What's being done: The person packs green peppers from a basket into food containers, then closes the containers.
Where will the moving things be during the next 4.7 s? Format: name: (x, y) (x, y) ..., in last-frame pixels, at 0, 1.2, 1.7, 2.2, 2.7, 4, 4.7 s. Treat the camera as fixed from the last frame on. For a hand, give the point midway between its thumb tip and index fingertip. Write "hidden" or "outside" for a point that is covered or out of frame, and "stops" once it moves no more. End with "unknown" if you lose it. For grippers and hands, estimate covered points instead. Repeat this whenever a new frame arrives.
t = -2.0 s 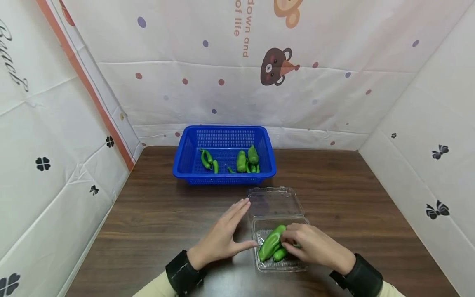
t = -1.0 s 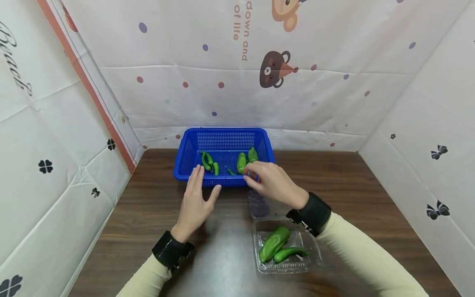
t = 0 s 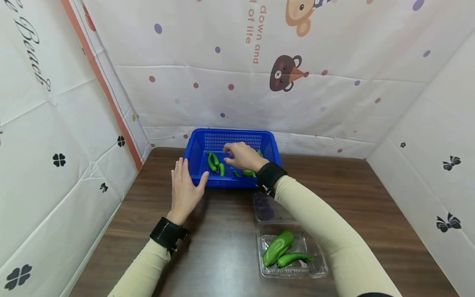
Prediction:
pair of slim green peppers: (213, 162) (213, 162) (213, 162) (211, 163) (210, 163) (216, 150) (224, 150)
right hand: (224, 158) (219, 155) (214, 159) (212, 162) (211, 164) (220, 155) (223, 153)

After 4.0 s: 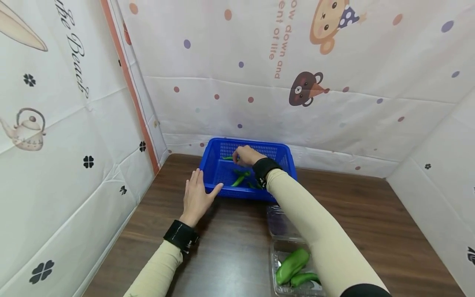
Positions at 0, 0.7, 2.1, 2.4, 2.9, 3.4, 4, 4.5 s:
pair of slim green peppers: (233, 159) (241, 160) (254, 167) (260, 170) (269, 180) (277, 194) (286, 210) (293, 225)
left hand: (212, 178) (212, 178) (245, 200) (256, 211) (276, 243) (281, 261) (282, 265) (282, 265)
right hand: (236, 164) (240, 162) (253, 169) (258, 172) (268, 182) (277, 196) (287, 214) (294, 228)

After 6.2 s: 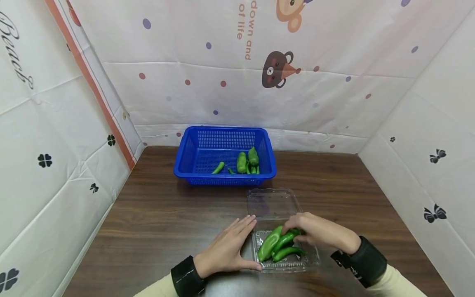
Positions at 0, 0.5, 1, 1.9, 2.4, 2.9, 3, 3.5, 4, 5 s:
right hand: (289, 242) (290, 246) (290, 246) (290, 243) (274, 225) (252, 191) (249, 184) (244, 162) (242, 153) (237, 154)

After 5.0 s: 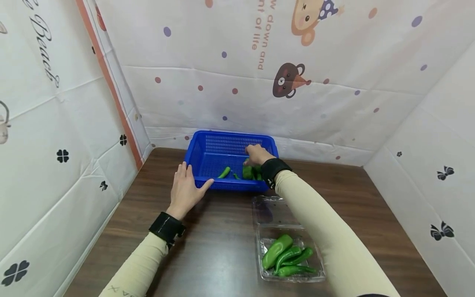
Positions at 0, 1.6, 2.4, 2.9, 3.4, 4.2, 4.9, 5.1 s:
thick green pepper: (247, 172) hidden hidden hidden hidden (236, 171) (237, 169) (231, 155)
right hand: (245, 159) (246, 172) (242, 172) (237, 166) (235, 168) (234, 172) (236, 165) (235, 165)

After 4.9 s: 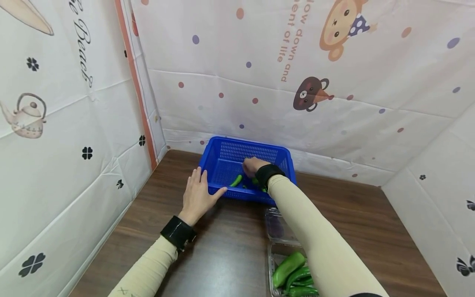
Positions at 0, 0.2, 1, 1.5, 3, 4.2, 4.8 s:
thick green pepper: (254, 179) (248, 163) (250, 162) (257, 166) (284, 189) (300, 226) (300, 237)
right hand: (251, 174) (249, 174) (247, 165) (257, 169) (287, 196) (302, 231) (304, 242)

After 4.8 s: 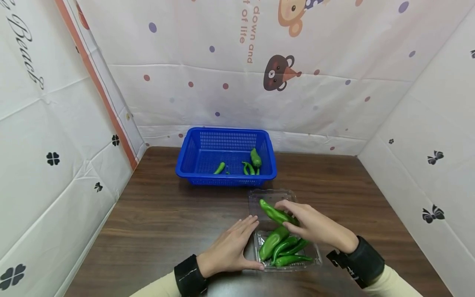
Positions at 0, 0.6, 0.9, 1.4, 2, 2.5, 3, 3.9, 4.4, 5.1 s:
thick green pepper: (276, 214) (276, 222) (276, 226) (279, 228) (277, 228) stops
right hand: (281, 218) (281, 220) (280, 222) (279, 235) (279, 229) stops

